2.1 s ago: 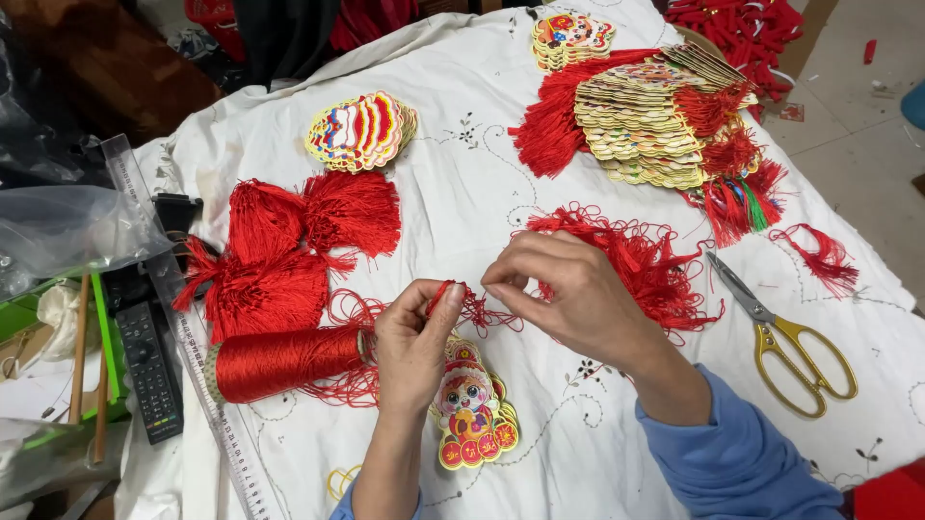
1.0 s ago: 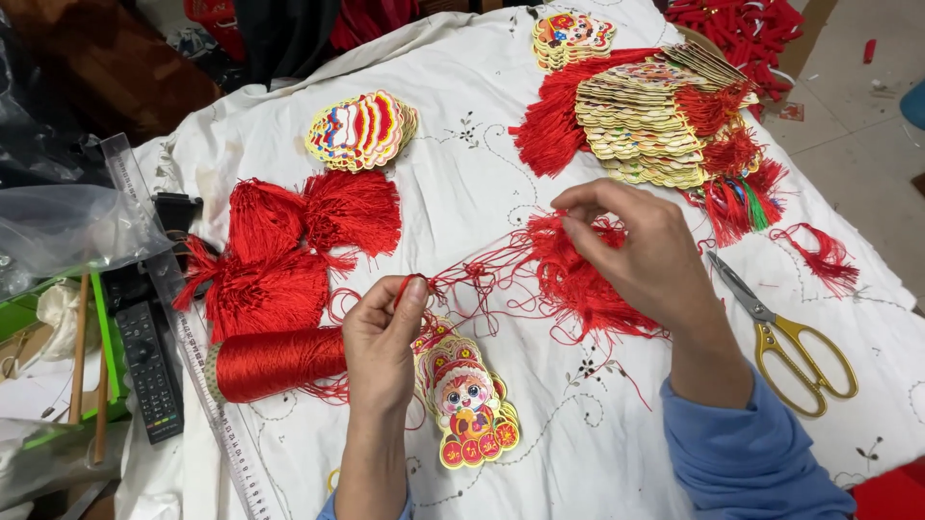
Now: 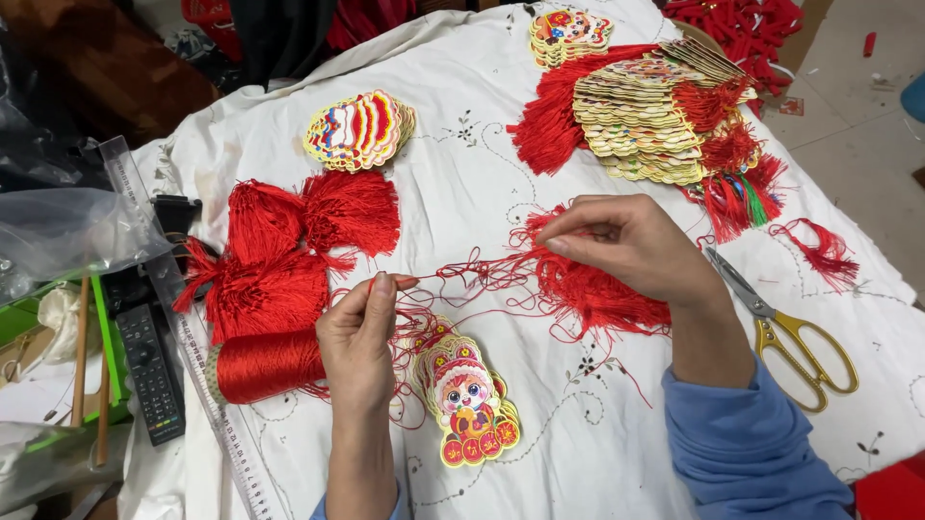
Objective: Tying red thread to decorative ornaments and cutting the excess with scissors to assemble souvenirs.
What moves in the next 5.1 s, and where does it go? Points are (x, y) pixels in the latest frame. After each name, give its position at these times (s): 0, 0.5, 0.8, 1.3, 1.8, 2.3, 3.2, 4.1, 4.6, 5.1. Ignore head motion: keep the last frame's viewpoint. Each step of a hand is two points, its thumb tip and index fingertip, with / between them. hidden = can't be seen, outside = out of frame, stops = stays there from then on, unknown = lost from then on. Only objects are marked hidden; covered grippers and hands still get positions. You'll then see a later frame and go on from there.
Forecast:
tangled strand of red thread: (462, 274) (447, 289) (473, 326) (471, 290) (462, 289) (455, 310) (438, 306) (451, 273) (459, 289) (464, 308)
left hand: (385, 277)/(406, 278) (373, 281)/(394, 281) (463, 325)/(488, 329) (432, 294)/(448, 280) (423, 290)/(452, 312) (442, 294)/(463, 307) (374, 281)/(402, 312) (382, 290)/(397, 276) (389, 294)/(405, 289) (440, 297)/(440, 255)
right hand: (551, 244)/(536, 236) (771, 193)/(689, 231) (499, 284)/(455, 270) (511, 282)/(505, 284) (509, 250)/(492, 257) (467, 321)/(448, 285) (530, 248)/(524, 249) (571, 233)/(560, 233) (556, 243)/(542, 228) (447, 329)/(439, 318)

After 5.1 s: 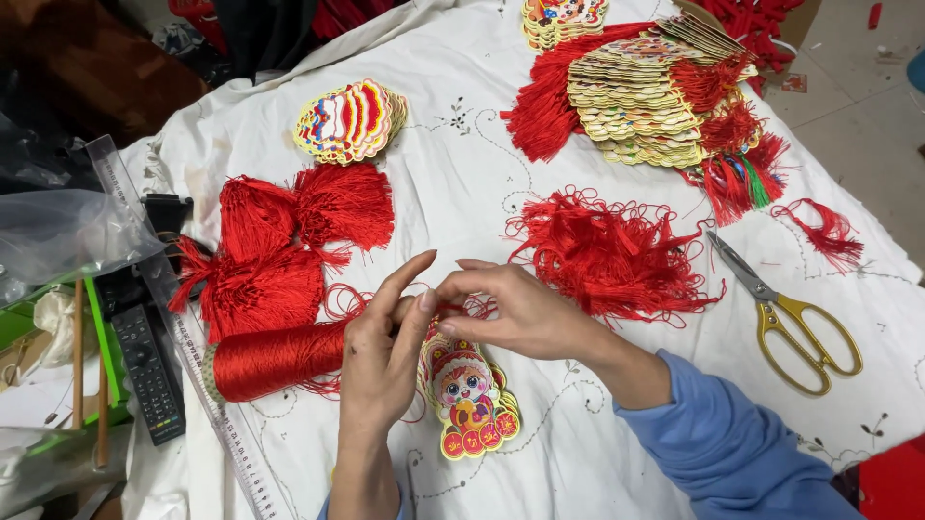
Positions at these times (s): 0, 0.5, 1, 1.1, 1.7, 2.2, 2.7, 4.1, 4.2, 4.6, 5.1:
tangled strand of red thread: (455, 306) (449, 289) (466, 306) (461, 302) (483, 294) (452, 289) (477, 303) (479, 305) (481, 305) (469, 301) (470, 304)
left hand: (430, 297)/(429, 252) (419, 306)/(420, 288) (489, 331)/(472, 262) (473, 316)/(464, 281) (451, 300)/(462, 302) (442, 290)/(456, 286) (466, 304)/(465, 293) (461, 300)/(471, 294) (466, 304)/(473, 298) (453, 295)/(459, 291) (461, 300)/(464, 299)
right hand: (438, 328)/(431, 318) (480, 278)/(473, 271) (476, 291)/(470, 292) (479, 290)/(473, 288) (514, 276)/(508, 277) (468, 321)/(469, 307) (489, 286)/(486, 287) (487, 287)/(481, 284) (485, 283)/(479, 283) (476, 296)/(472, 291) (475, 291)/(462, 287)

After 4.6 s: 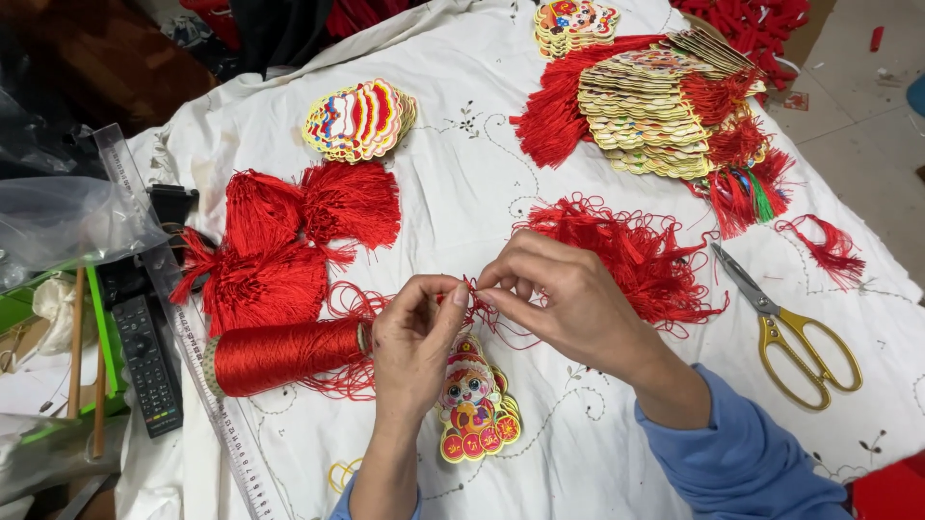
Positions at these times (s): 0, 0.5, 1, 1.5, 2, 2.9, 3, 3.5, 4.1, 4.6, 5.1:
left hand: (460, 294)/(465, 291) (467, 299)/(470, 298) (458, 291)/(461, 288) (465, 294)/(469, 296) (470, 297)/(475, 296) (468, 285)/(475, 273) (467, 284)/(475, 273) (467, 285)/(475, 271) (464, 289)/(470, 283) (464, 286)/(467, 284) (449, 288)/(451, 279)
right hand: (484, 295)/(480, 290) (483, 290)/(471, 286) (482, 289)/(469, 283) (482, 287)/(469, 282) (483, 290)/(474, 289) (496, 283)/(494, 283) (499, 282)/(496, 276) (479, 278)/(482, 279) (490, 277)/(487, 273) (480, 287)/(476, 278) (489, 284)/(482, 279)

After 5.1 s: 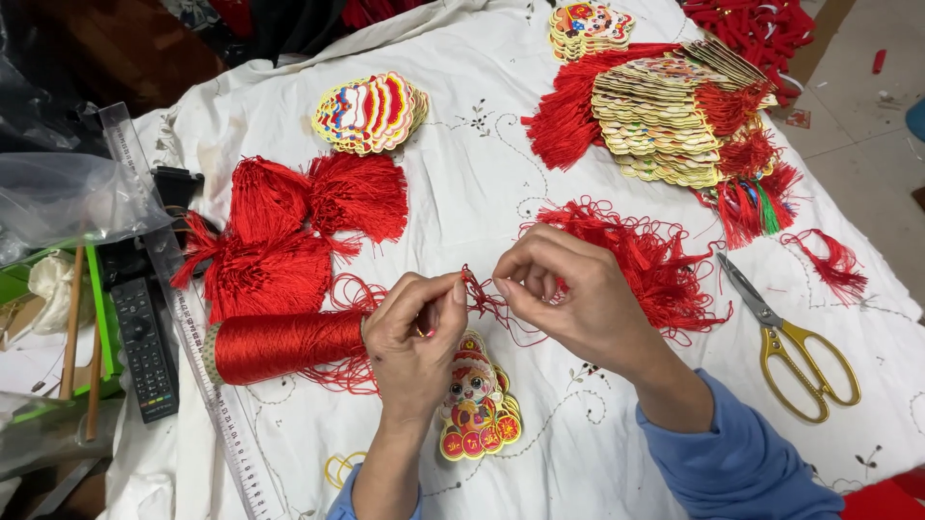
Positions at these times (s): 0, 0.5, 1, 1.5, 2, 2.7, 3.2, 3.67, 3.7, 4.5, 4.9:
left hand: (461, 285)/(464, 277) (479, 289)/(482, 277) (473, 285)/(482, 273) (466, 287)/(471, 278) (475, 283)/(480, 282) (479, 287)/(479, 278) (453, 281)/(459, 276) (469, 283)/(468, 279) (464, 282)/(464, 279) (500, 302)/(495, 294) (483, 286)/(480, 277)
right hand: (502, 283)/(496, 278) (495, 287)/(488, 282) (497, 289)/(491, 284) (508, 276)/(499, 269) (500, 275)/(491, 268) (495, 282)/(489, 272) (499, 290)/(493, 284) (500, 293)/(481, 273) (502, 292)/(483, 270) (492, 268)/(483, 255) (493, 301)/(468, 262)

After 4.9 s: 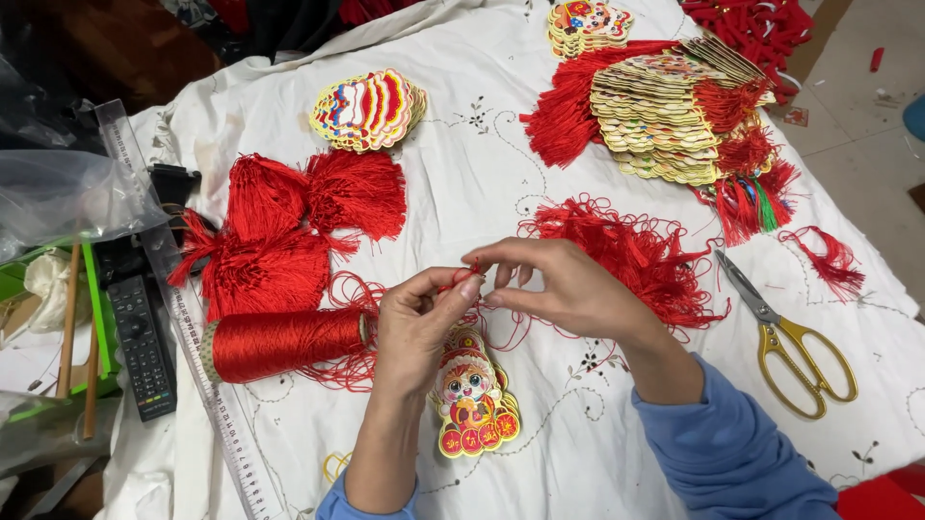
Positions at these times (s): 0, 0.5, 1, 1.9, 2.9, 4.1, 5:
tangled strand of red thread: (478, 282) (492, 281) (498, 281) (481, 285) (496, 283) (499, 283) (491, 311)
left hand: (483, 284)/(480, 275) (498, 303)/(492, 291) (487, 303)/(488, 291) (479, 287)/(479, 284) (486, 291)/(484, 288) (474, 285)/(479, 276) (458, 286)/(466, 254)
right hand: (492, 299)/(468, 260) (499, 275)/(485, 236) (518, 244)/(513, 208) (503, 270)/(497, 263) (524, 253)/(519, 242) (519, 266)/(507, 225) (547, 261)/(528, 240)

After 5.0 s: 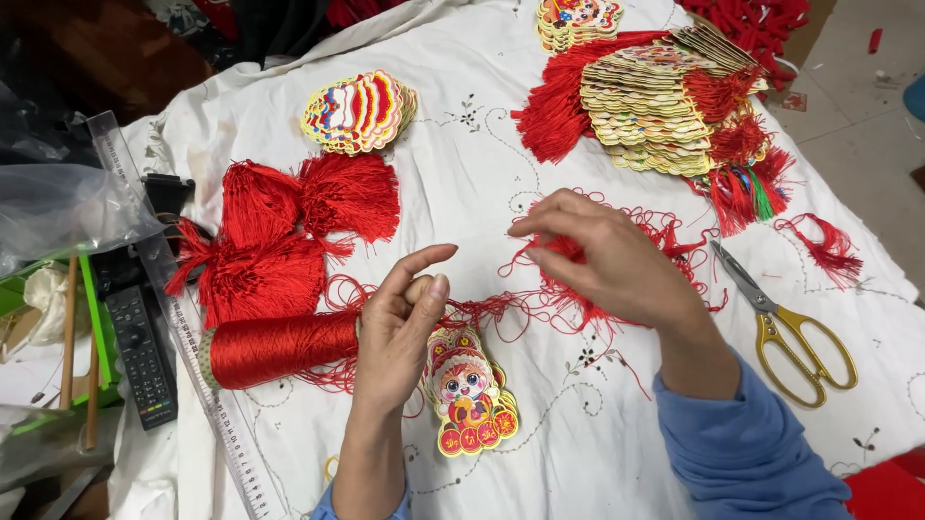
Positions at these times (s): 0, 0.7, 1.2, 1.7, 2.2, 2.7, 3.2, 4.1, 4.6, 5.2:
tangled strand of red thread: (477, 308) (482, 273) (481, 287) (448, 243) (400, 233) (328, 276) (167, 359) (464, 313) (491, 283) (494, 286)
left hand: (442, 283)/(450, 251) (467, 294)/(471, 279) (486, 309)/(478, 268) (355, 273)/(370, 268) (290, 268)/(296, 269) (214, 298)/(223, 303) outside/(52, 482) (457, 323)/(463, 319) (465, 311)/(473, 300) (479, 306)/(484, 299)
right hand: (531, 255)/(512, 234) (508, 273)/(493, 268) (498, 279)/(484, 279) (574, 222)/(562, 206) (711, 131)/(717, 114) (757, 124)/(744, 119) (835, 90)/(846, 69) (473, 319)/(469, 308) (547, 267)/(543, 270) (517, 249)/(515, 250)

